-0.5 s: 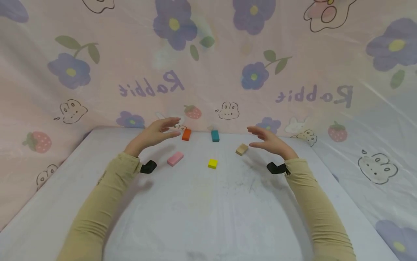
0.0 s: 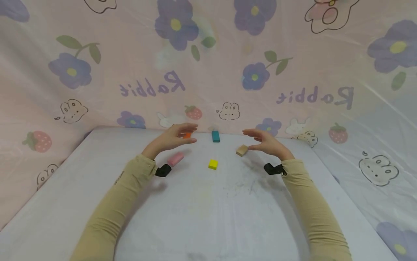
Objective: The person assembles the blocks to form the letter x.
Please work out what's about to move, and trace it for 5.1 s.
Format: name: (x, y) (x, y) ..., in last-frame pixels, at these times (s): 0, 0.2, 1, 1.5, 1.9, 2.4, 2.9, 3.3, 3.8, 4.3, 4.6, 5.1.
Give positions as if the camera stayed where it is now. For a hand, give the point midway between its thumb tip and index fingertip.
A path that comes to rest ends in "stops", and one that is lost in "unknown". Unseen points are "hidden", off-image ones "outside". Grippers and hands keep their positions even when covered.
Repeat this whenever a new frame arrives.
natural wood block: (242, 150) (242, 150) (242, 150) (242, 150) (242, 150) (242, 150) (241, 151) (240, 151) (240, 152) (239, 152) (239, 154) (235, 162)
left hand: (198, 134) (203, 137) (215, 154) (218, 159) (219, 162) (217, 164) (217, 164) (216, 165) (216, 166) (216, 163) (214, 162) (213, 168)
right hand: (248, 140) (246, 141) (242, 147) (240, 150) (240, 151) (242, 151) (242, 152) (241, 151) (240, 152) (240, 151) (239, 153) (234, 162)

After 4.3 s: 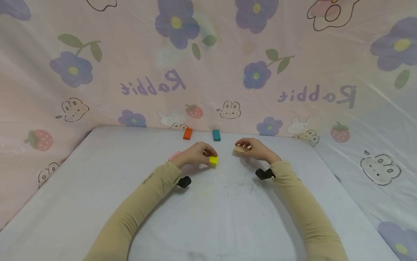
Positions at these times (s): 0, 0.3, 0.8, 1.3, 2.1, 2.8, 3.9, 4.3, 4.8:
yellow square block: (213, 161) (211, 160) (210, 166) (210, 168) stops
natural wood block: (240, 151) (240, 153) (235, 161) (229, 169) (225, 175) stops
left hand: (217, 162) (214, 161) (213, 167) (212, 170) (211, 171) (209, 167) stops
right hand: (240, 150) (240, 152) (235, 161) (228, 170) (224, 176) (229, 174) (229, 179) (230, 178) (229, 171)

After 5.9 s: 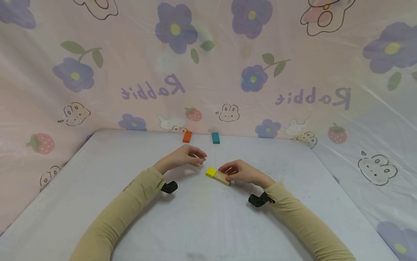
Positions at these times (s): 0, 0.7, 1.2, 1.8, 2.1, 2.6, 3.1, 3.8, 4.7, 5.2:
pink block: (175, 159) (175, 159) (175, 159) (176, 160) (176, 160) (177, 160) (178, 160) (178, 160) (188, 163) (196, 170)
left hand: (206, 160) (189, 150) (181, 153) (177, 159) (178, 160) (179, 161) (179, 161) (179, 161) (191, 164) (199, 172)

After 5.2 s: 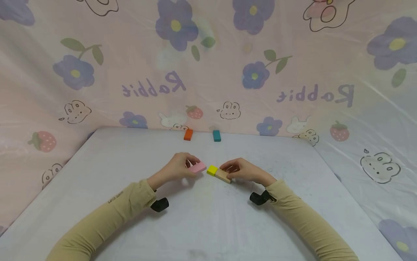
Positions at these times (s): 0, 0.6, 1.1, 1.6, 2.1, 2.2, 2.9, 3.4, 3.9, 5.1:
pink block: (197, 168) (200, 177) (202, 179) (202, 179) (202, 179) (202, 179) (205, 180) stops
left hand: (200, 170) (203, 179) (204, 181) (204, 182) (201, 182) (201, 182) (204, 182) (205, 182) (205, 174) (206, 176)
right hand: (225, 174) (225, 174) (225, 174) (225, 174) (226, 174) (225, 174) (225, 174) (225, 174) (225, 174) (227, 165)

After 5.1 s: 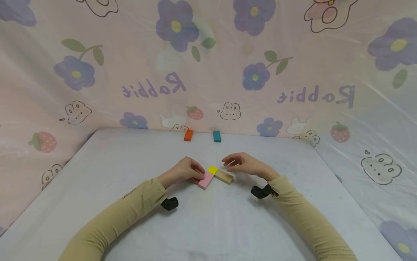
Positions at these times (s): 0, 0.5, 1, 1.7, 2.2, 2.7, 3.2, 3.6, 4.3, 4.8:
right hand: (227, 166) (230, 145) (233, 132) (225, 132) (223, 134) (219, 137) (217, 138) (218, 138) (219, 140) (215, 143)

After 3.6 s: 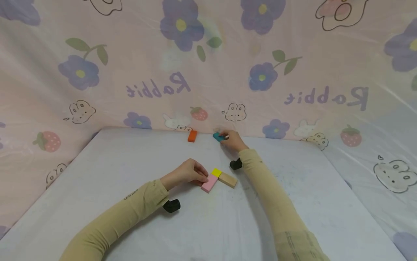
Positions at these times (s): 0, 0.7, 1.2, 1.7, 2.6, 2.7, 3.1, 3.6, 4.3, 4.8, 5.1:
teal block: (219, 137) (218, 142) (218, 144) (218, 146) (221, 147) (221, 147) (223, 150) (222, 157) (222, 163) stops
right hand: (222, 139) (224, 141) (219, 144) (219, 146) (221, 147) (222, 148) (223, 152) (223, 159) (222, 164) stops

